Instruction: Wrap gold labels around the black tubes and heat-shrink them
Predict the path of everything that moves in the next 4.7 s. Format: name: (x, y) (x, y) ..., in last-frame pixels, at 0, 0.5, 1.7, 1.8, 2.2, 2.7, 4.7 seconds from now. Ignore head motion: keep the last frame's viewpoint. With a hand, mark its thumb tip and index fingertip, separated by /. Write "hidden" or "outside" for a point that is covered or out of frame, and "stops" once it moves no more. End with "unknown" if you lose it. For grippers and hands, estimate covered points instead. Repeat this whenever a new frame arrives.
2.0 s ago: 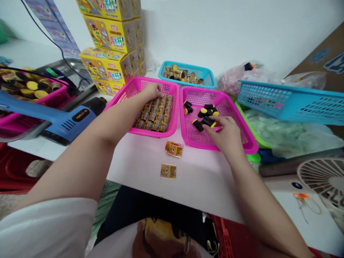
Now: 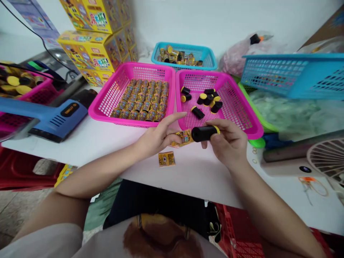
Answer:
black tube with yellow cap: (205, 133) (189, 140) (180, 143) (179, 141) (179, 144) (178, 145) hidden
gold label sleeve: (183, 138) (176, 138) (177, 146) (176, 145) (177, 147) (176, 147) hidden
left hand: (182, 138)/(184, 113) (187, 151)/(188, 112) (190, 156)/(198, 129) (188, 154)/(196, 124) (187, 153)/(189, 117) (188, 154)/(190, 118) (165, 189)/(167, 173)
right hand: (208, 135)/(206, 123) (189, 149)/(189, 135) (176, 153)/(178, 142) (176, 152)/(177, 142) (176, 153)/(175, 143) (175, 156)/(172, 148) (272, 129)/(266, 121)

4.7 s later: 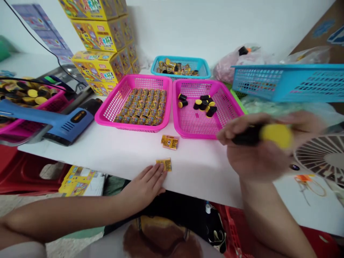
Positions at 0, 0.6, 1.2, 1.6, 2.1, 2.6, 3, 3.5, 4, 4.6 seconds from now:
pink plastic basket: (209, 108) (209, 108) (209, 108) (209, 108) (209, 108) (209, 108) (209, 108) (210, 109) (207, 99) (209, 109)
black tube with yellow cap: (261, 136) (206, 129) (208, 130) (194, 135) (178, 142) (177, 145) (177, 146) (136, 80) hidden hidden
gold label sleeve: (164, 165) (162, 161) (185, 142) (180, 142) (171, 144) (174, 147) (173, 149) (136, 81) hidden hidden
left hand: (163, 190)/(166, 175) (153, 170)/(166, 167) (185, 145)/(186, 124) (179, 146)/(183, 123) (184, 153)/(173, 113) (186, 157)/(182, 135) (188, 155)/(182, 135) (145, 91)/(140, 84) unknown
right hand: (243, 128)/(240, 122) (213, 125)/(201, 112) (215, 131)/(207, 118) (195, 136)/(191, 125) (177, 157)/(176, 140) (177, 155)/(174, 144) (176, 156)/(175, 144) (203, 139)/(198, 140) (198, 140)/(191, 143) (190, 135)/(187, 129)

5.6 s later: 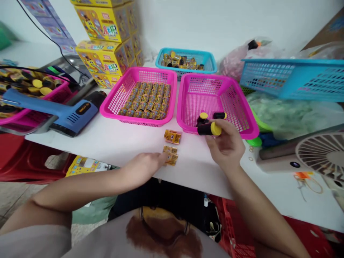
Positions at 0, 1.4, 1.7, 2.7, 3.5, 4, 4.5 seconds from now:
black tube with yellow cap: (209, 129) (198, 140) (200, 141) (187, 142) (187, 145) (185, 142) (181, 146)
gold label sleeve: (170, 152) (183, 141) (184, 143) (179, 145) (178, 148) (182, 146) (179, 150)
left hand: (156, 161)/(158, 166) (185, 142)/(188, 139) (185, 142)/(190, 136) (188, 152)/(187, 134) (190, 158)/(192, 127) (194, 152)/(187, 127) (193, 160)/(186, 134)
right hand: (205, 137)/(214, 123) (204, 135)/(199, 133) (205, 138)/(199, 135) (188, 147)/(189, 136) (192, 150)/(191, 138) (181, 152)/(185, 138) (180, 159)/(179, 150)

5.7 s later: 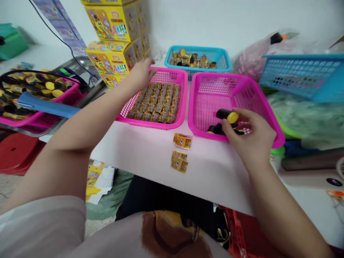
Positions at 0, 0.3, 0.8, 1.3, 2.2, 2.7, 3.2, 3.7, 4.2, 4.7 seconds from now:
black tube with yellow cap: (227, 115) (224, 117) (225, 117) (223, 128) (221, 133) (223, 133) (223, 133) (212, 136) (200, 141) (196, 143)
gold label sleeve: (180, 161) (179, 157) (189, 159) (196, 137) (194, 138) (198, 140) (194, 132) (195, 139) (191, 141) (192, 145)
left hand: (162, 73)/(159, 69) (185, 196)/(188, 169) (194, 176)/(203, 174) (197, 145)/(201, 122) (198, 147)/(202, 123) (196, 143)/(199, 115) (193, 135)/(199, 118) (193, 144)/(194, 115) (201, 155)/(193, 107) (202, 157)/(195, 119)
right hand: (223, 122)/(229, 112) (222, 123)/(227, 113) (223, 123)/(228, 111) (229, 128)/(224, 118) (232, 131)/(225, 124) (233, 131)/(226, 124) (233, 131)/(226, 124) (214, 139)/(213, 129) (202, 151)/(206, 136) (192, 152)/(197, 137)

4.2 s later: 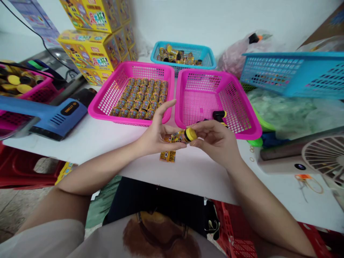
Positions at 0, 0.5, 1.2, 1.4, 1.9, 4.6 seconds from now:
black tube with yellow cap: (186, 135) (181, 138) (175, 145) (174, 142) (174, 144) hidden
gold label sleeve: (178, 137) (178, 141) (172, 148) (171, 145) (171, 147) hidden
left hand: (187, 149)/(178, 102) (187, 151)/(181, 114) (187, 159)/(188, 125) (187, 154)/(182, 120) (187, 156)/(182, 125) unknown
right hand: (187, 145)/(191, 131) (179, 147)/(181, 132) (170, 158)/(169, 147) (173, 155)/(169, 144) (175, 153)/(171, 148) (201, 134)/(206, 123)

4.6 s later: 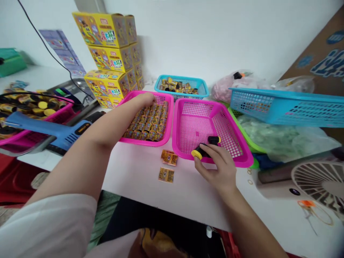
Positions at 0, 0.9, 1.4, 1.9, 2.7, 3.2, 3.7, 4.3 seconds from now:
black tube with yellow cap: (200, 152) (200, 138) (214, 148) (205, 140) (192, 160) (182, 158) (179, 156) (174, 166)
gold label sleeve: (167, 175) (167, 173) (167, 172) (174, 149) (176, 160) (172, 158) (173, 158) (169, 169)
right hand: (197, 155)/(200, 146) (198, 145)/(195, 136) (203, 154)/(204, 144) (198, 149)/(205, 132) (194, 163)/(192, 150) (183, 165)/(184, 151) (175, 170)/(182, 153) (171, 179)/(169, 173)

